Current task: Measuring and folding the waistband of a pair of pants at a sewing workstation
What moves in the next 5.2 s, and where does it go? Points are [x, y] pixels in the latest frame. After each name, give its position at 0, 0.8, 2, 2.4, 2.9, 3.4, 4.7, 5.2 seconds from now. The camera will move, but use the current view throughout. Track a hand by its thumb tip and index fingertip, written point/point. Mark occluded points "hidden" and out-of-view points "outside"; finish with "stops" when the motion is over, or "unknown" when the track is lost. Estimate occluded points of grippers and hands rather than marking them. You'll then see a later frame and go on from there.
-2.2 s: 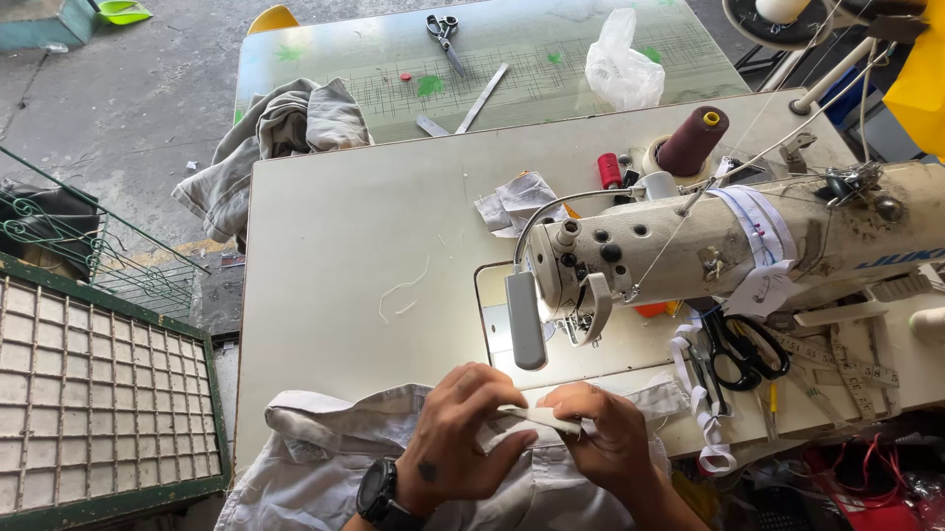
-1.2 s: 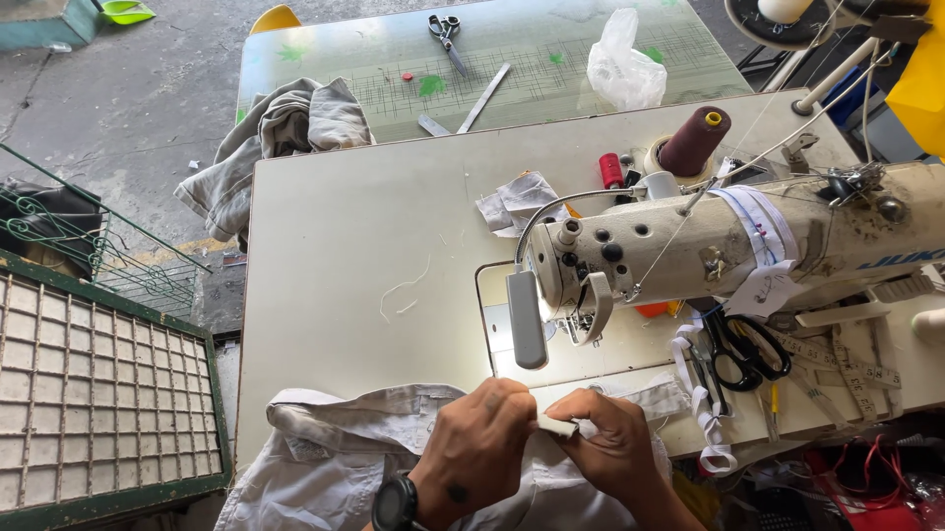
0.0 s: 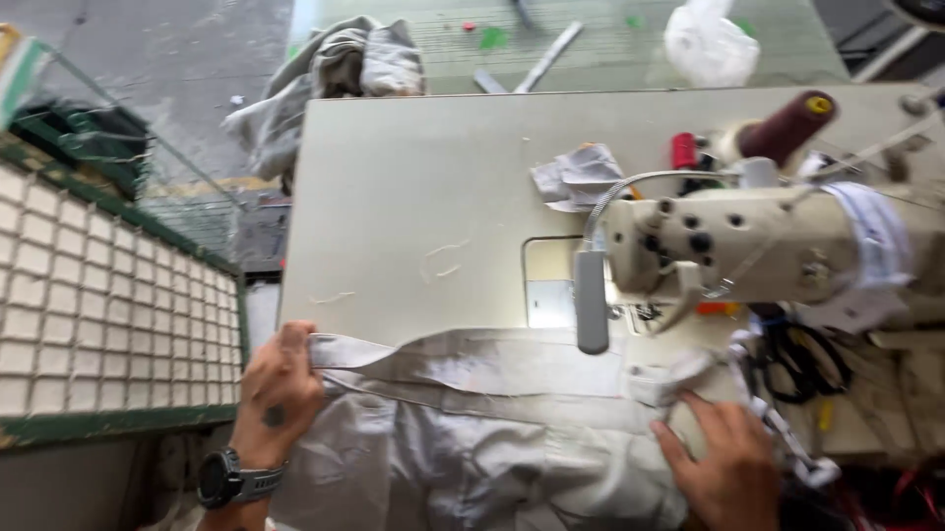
light gray pants: [480, 435] [493, 431] [492, 428] [491, 425] [457, 439] [471, 431] stops
left hand: [303, 348]/[313, 336] [301, 354]/[308, 333] [335, 355]/[365, 302] [327, 347]/[364, 315] [305, 354]/[326, 307] [331, 358]/[340, 306] [311, 367]/[347, 351] [313, 341]/[327, 333]
right hand: [660, 425]/[684, 394] [727, 396]/[745, 364] [652, 391]/[641, 388] [635, 363]/[600, 353] [594, 422]/[600, 362] [589, 389]/[607, 330] [593, 346]/[594, 349] [606, 375]/[575, 371]

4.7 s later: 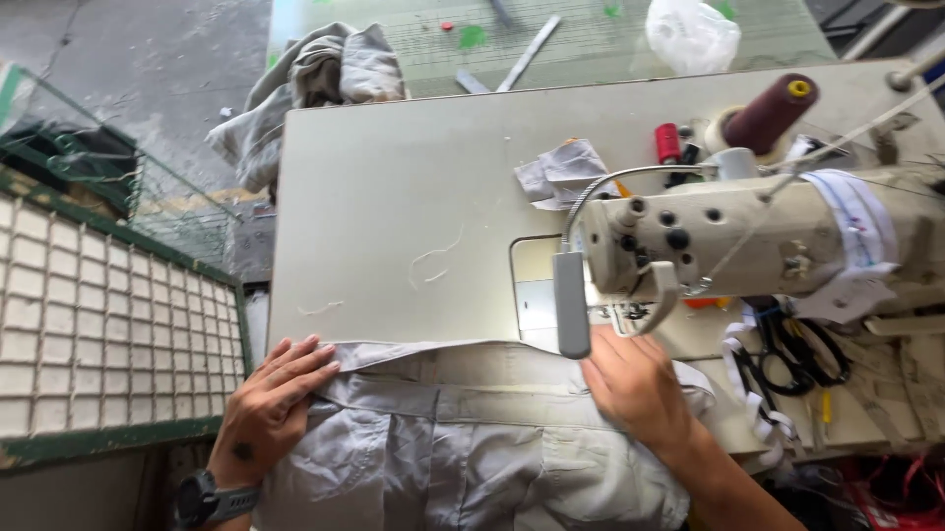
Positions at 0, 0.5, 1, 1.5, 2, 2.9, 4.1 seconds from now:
light gray pants: [472, 442] [470, 446] [462, 450] [467, 440] [478, 450] [489, 447] [453, 460]
left hand: [304, 384]/[339, 367] [304, 358]/[319, 349] [290, 361]/[282, 388] [405, 376]/[391, 334] [578, 414]/[559, 394] [575, 418]/[588, 408] [408, 416]/[376, 364]
right hand: [589, 352]/[589, 356] [601, 384]/[568, 381] [576, 392]/[577, 374] [627, 389]/[616, 359] [640, 391]/[639, 364] [625, 431]/[620, 394] [597, 450]/[575, 405]

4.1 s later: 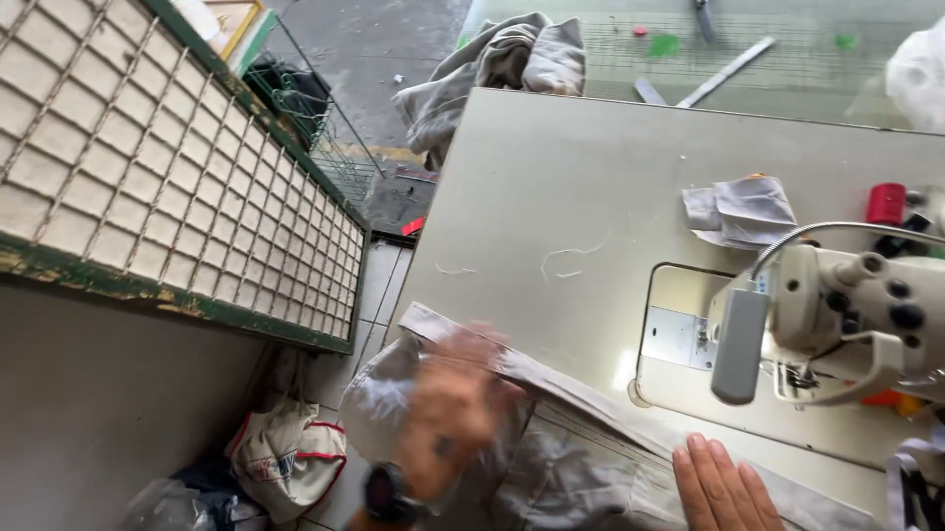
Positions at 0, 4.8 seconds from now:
right hand: [691, 503]/[678, 450] outside

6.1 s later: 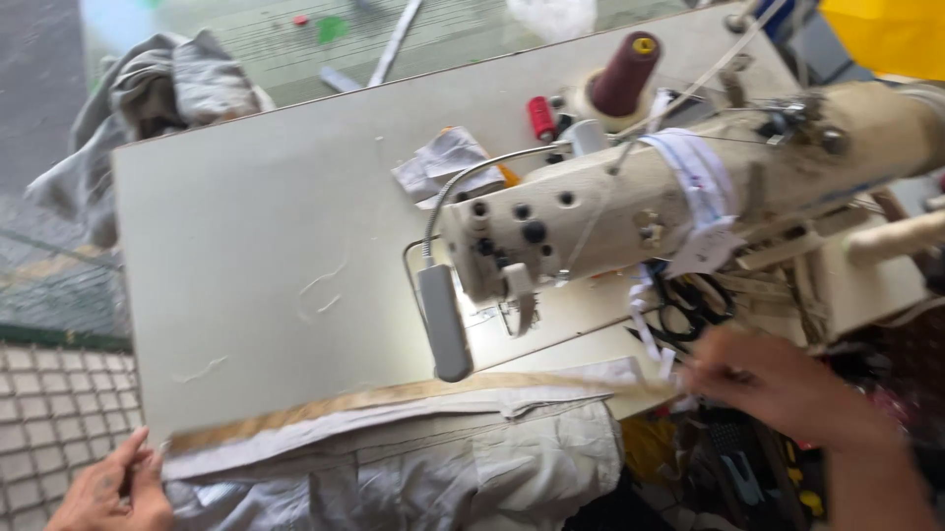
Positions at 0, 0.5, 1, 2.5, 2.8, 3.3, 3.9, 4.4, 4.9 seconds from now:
light gray pants: [406, 469] [406, 469] [395, 467] [415, 439] [424, 452] [417, 445] [403, 473] [397, 481] [400, 480]
right hand: [691, 381]/[714, 389] [589, 424]/[581, 382] [502, 357]/[493, 332] [529, 317]/[527, 310] [532, 378]/[547, 352] [571, 358]/[567, 361] [462, 404]/[470, 422] [473, 397]/[471, 399] [488, 394]/[483, 381]

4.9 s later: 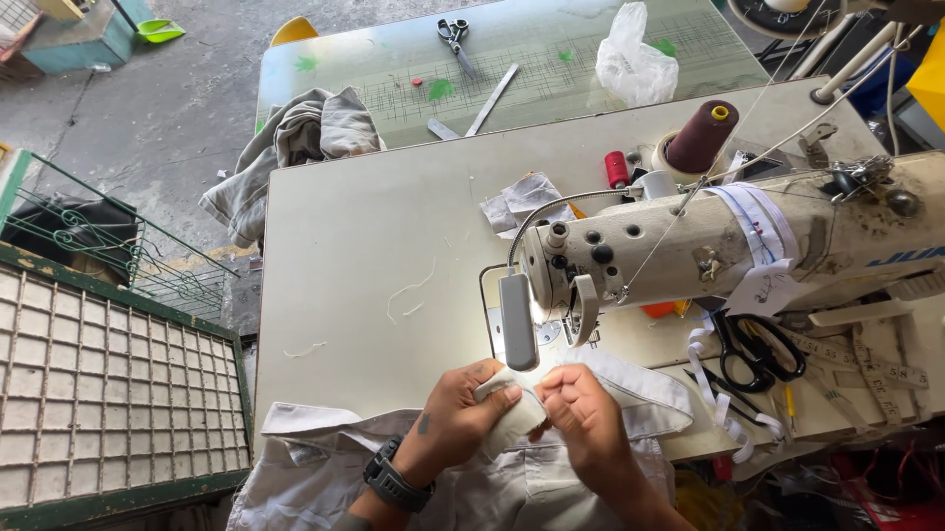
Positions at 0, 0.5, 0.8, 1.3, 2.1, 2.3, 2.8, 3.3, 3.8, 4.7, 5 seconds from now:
left hand: [517, 389]/[503, 407] [524, 413]/[514, 382] [514, 388]/[507, 391] [520, 395]/[517, 398] [522, 394]/[518, 377] [526, 406]/[524, 362] [519, 393]/[508, 400] [506, 398]/[493, 349] [523, 405]/[517, 398] [497, 418]/[499, 436] [503, 411]/[500, 428]
right hand: [548, 398]/[544, 389] [526, 418]/[525, 410] [551, 399]/[535, 396] [550, 395]/[550, 410] [557, 390]/[548, 372] [540, 394]/[532, 390] [573, 393]/[567, 398] [547, 421]/[554, 382] [529, 408]/[527, 417] [530, 432]/[528, 422] [532, 433]/[536, 438]

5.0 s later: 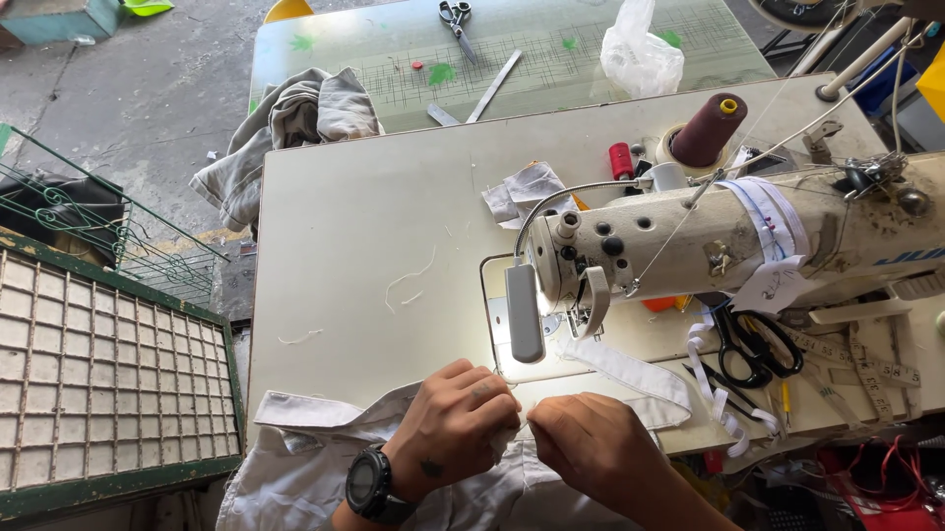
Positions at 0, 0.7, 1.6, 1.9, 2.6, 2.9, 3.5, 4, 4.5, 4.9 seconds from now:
left hand: [506, 401]/[503, 418] [500, 404]/[502, 420] [486, 408]/[495, 426] [508, 433]/[490, 440] [505, 381]/[495, 389] [506, 407]/[501, 387] [505, 390]/[501, 383] [499, 397]/[500, 400] [507, 400]/[501, 399] [509, 404]/[505, 393]
right hand: [535, 423]/[539, 428] [554, 414]/[548, 401] [531, 413]/[543, 420] [544, 438]/[547, 439] [513, 392]/[504, 390] [522, 387]/[521, 398] [541, 393]/[537, 385] [526, 398]/[534, 402] [568, 397]/[566, 401] [533, 408]/[536, 402]

